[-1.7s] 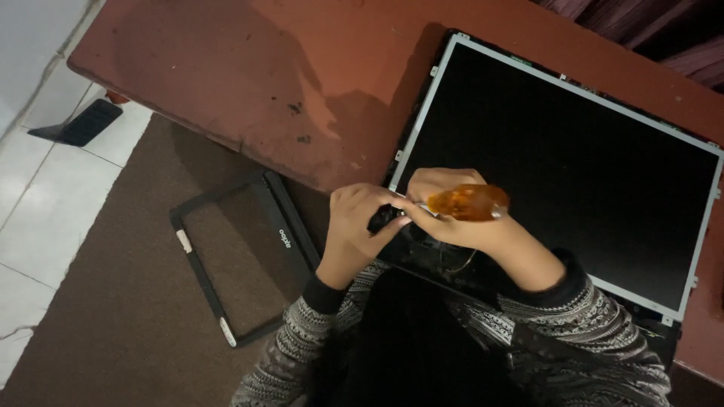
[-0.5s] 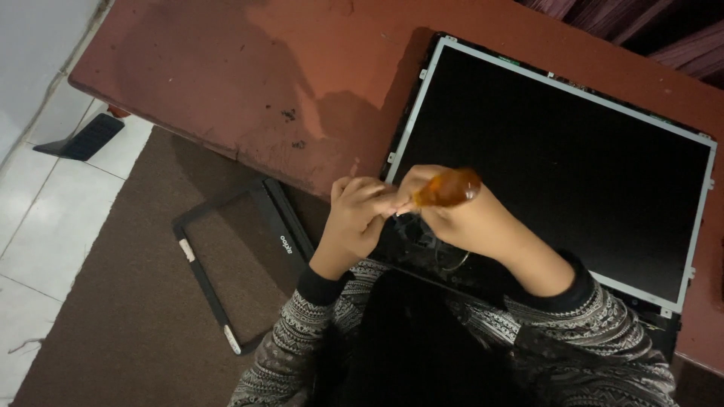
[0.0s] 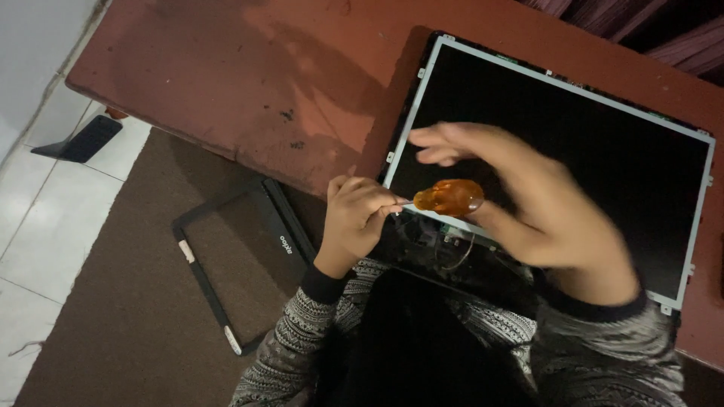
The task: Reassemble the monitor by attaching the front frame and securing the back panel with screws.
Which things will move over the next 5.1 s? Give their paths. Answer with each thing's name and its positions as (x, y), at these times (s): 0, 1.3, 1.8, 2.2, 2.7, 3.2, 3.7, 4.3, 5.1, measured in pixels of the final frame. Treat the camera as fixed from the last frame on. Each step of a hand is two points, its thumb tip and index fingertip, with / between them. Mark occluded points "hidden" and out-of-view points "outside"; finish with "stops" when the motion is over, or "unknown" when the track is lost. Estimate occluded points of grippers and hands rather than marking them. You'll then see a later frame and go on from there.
orange-handled screwdriver: (443, 199) (432, 203) (419, 203) (431, 199) (432, 190) (530, 124) (369, 124) (437, 91) (599, 143)
left hand: (393, 199)/(406, 207) (395, 204)/(407, 208) (399, 203)/(403, 207) (393, 203)/(408, 209) (393, 201)/(409, 207) (373, 196)/(373, 167) (363, 222)/(365, 193) (333, 219)/(354, 192) (391, 188)/(391, 182)
right hand: (463, 194)/(447, 130) (495, 207)/(449, 204) (447, 247)/(405, 151) (400, 231)/(484, 197) (435, 207)/(436, 162) (386, 150)/(399, 183) (318, 136)/(317, 135) (351, 111)/(346, 122) (464, 157)/(445, 179)

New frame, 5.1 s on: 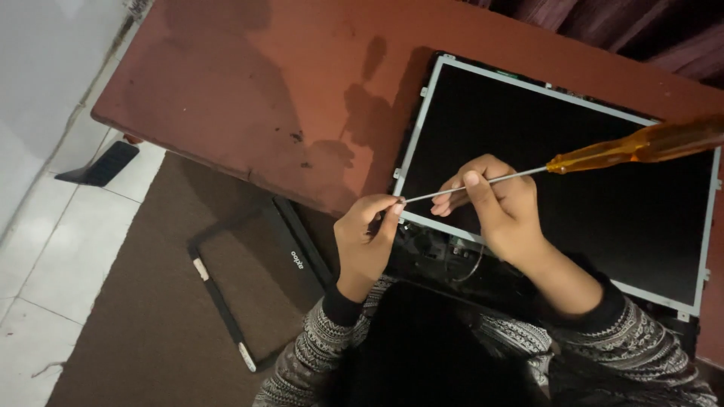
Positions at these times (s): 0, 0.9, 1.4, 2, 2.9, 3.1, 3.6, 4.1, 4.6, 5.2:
orange-handled screwdriver: (600, 155) (635, 181) (650, 169) (532, 199) (501, 201) (489, 198) (513, 183) (549, 190) (540, 204) (516, 193)
monitor with silver-edged LCD panel: (557, 192) (557, 192) (552, 190) (550, 209) stops
tiny black screw: (403, 201) (424, 200) (436, 200) (404, 241) stops
left hand: (400, 202)/(400, 197) (417, 226)/(417, 205) (387, 233)/(382, 206) (408, 300)/(398, 274) (410, 299)/(397, 278) (410, 300)/(397, 279) (407, 249)/(403, 238) (403, 243)/(406, 244) (393, 238)/(401, 244) (390, 246)/(401, 238)
right hand: (469, 171)/(452, 192) (492, 192)/(471, 212) (537, 170)/(508, 187) (436, 223)/(433, 236) (415, 228)/(416, 241) (410, 230)/(412, 242) (425, 216)/(423, 230) (448, 216)/(441, 231) (436, 222)/(430, 234) (423, 224)/(425, 236)

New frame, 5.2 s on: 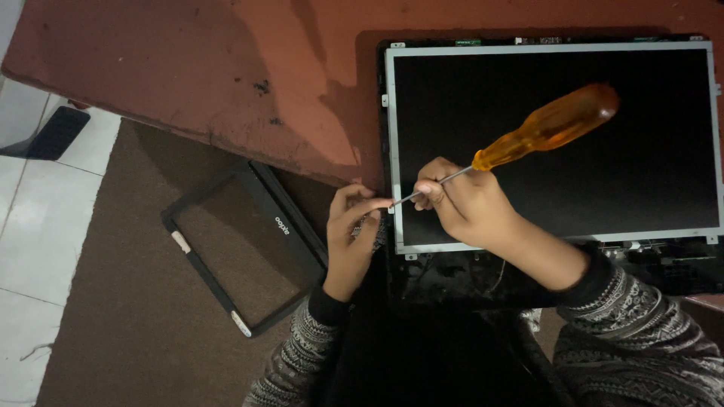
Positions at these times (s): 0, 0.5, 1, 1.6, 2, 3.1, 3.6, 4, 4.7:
orange-handled screwdriver: (523, 139) (496, 186) (471, 207) (466, 226) (460, 185) (452, 206) (456, 200) (430, 215) (433, 203)
left hand: (378, 208)/(389, 198) (376, 210)/(391, 201) (375, 215)/(388, 205) (392, 210)/(393, 198) (395, 208)/(394, 200) (392, 205)/(395, 202) (377, 201)/(384, 187) (444, 230)/(420, 204) (413, 214)/(439, 199)
right hand: (414, 181)/(417, 194) (406, 197)/(414, 211) (407, 207)/(423, 228) (387, 215)/(423, 224) (403, 212)/(414, 218) (394, 227)/(409, 216) (426, 206)/(414, 220) (409, 222)/(401, 206) (399, 210)/(439, 230)

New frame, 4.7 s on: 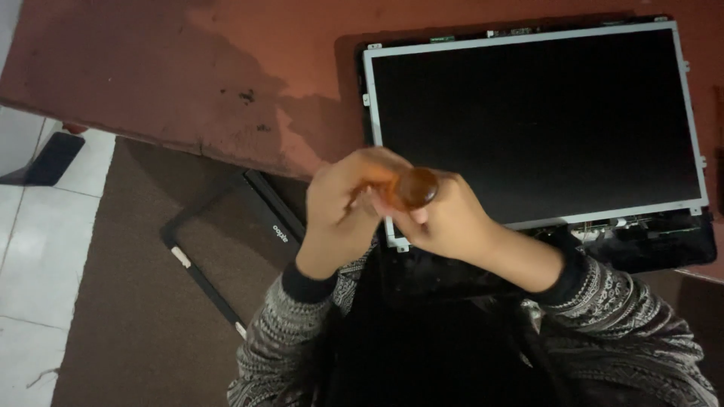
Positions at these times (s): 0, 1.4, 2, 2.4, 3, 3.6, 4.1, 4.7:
orange-handled screwdriver: (411, 190) (405, 196) (430, 206) (446, 193) (416, 215) (528, 161) (465, 98) (355, 85)
monitor with silver-edged LCD panel: (532, 145) (532, 145) (532, 145) (532, 145) (529, 153) (533, 160) (514, 125) (514, 109)
tiny black screw: hidden hidden hidden (379, 201) (389, 222) (397, 240) hidden hidden
left hand: (386, 196)/(412, 183) (386, 193)/(415, 208) (395, 202)/(414, 214) (371, 222)/(359, 199) (404, 245)/(392, 207) (423, 277)/(412, 238) (461, 302)/(453, 317) (332, 216)/(335, 208)
right hand: (382, 201)/(421, 218) (473, 181)/(397, 159) (415, 219)/(383, 190) (397, 203)/(405, 207) (384, 223)/(381, 219) (458, 138)/(439, 134) (385, 104)/(366, 114) (290, 105)/(287, 116)

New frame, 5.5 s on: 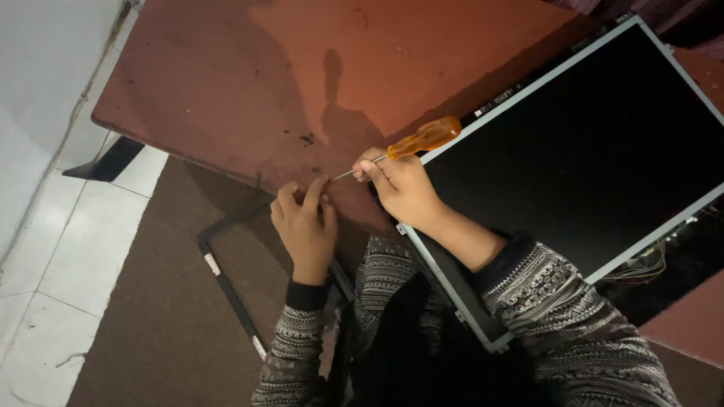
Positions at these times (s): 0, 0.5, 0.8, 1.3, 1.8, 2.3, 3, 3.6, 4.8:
orange-handled screwdriver: (416, 140) (418, 136) (425, 127) (436, 120) (405, 163) (419, 153) (427, 140) (463, 150) (446, 208)
tiny black screw: hidden (336, 182) (338, 188) (340, 196) (343, 199) (345, 201) (348, 200) (381, 220) hidden
left hand: (320, 196)/(323, 181) (319, 195)/(313, 177) (328, 189)/(328, 181) (345, 196)/(335, 198) (348, 206)/(336, 210) (348, 204)/(340, 208) (350, 203)/(343, 204) (382, 219)/(380, 219) (399, 231)/(410, 230)
right hand: (360, 160)/(354, 175) (364, 157)/(360, 174) (374, 152)/(364, 169) (383, 154)/(370, 170) (373, 180)/(369, 195) (366, 181)/(370, 193) (377, 172)/(368, 184) (399, 196)/(401, 210) (403, 234)/(431, 238)

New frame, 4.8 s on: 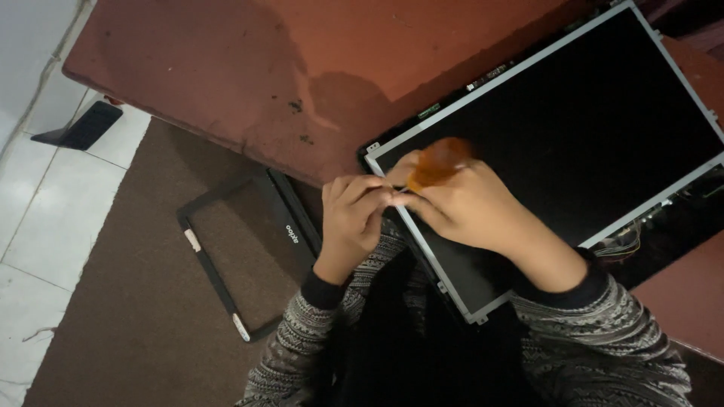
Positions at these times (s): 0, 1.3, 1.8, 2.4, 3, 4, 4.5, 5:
orange-handled screwdriver: (434, 170) (418, 174) (414, 182) (427, 165) (450, 147) (484, 167) (601, 140) (606, 136)
left hand: (386, 197)/(397, 196) (391, 194)/(396, 198) (400, 196)/(402, 184) (400, 174)/(433, 149) (306, 137)/(334, 107) (298, 149)/(299, 147) (313, 141)/(315, 144) (376, 182)/(383, 189)
right hand: (390, 194)/(418, 200) (388, 200)/(399, 196) (411, 197)/(420, 211) (410, 197)/(402, 203) (406, 190)/(411, 193) (399, 187)/(398, 197) (552, 93)/(525, 95) (529, 113)/(509, 118)

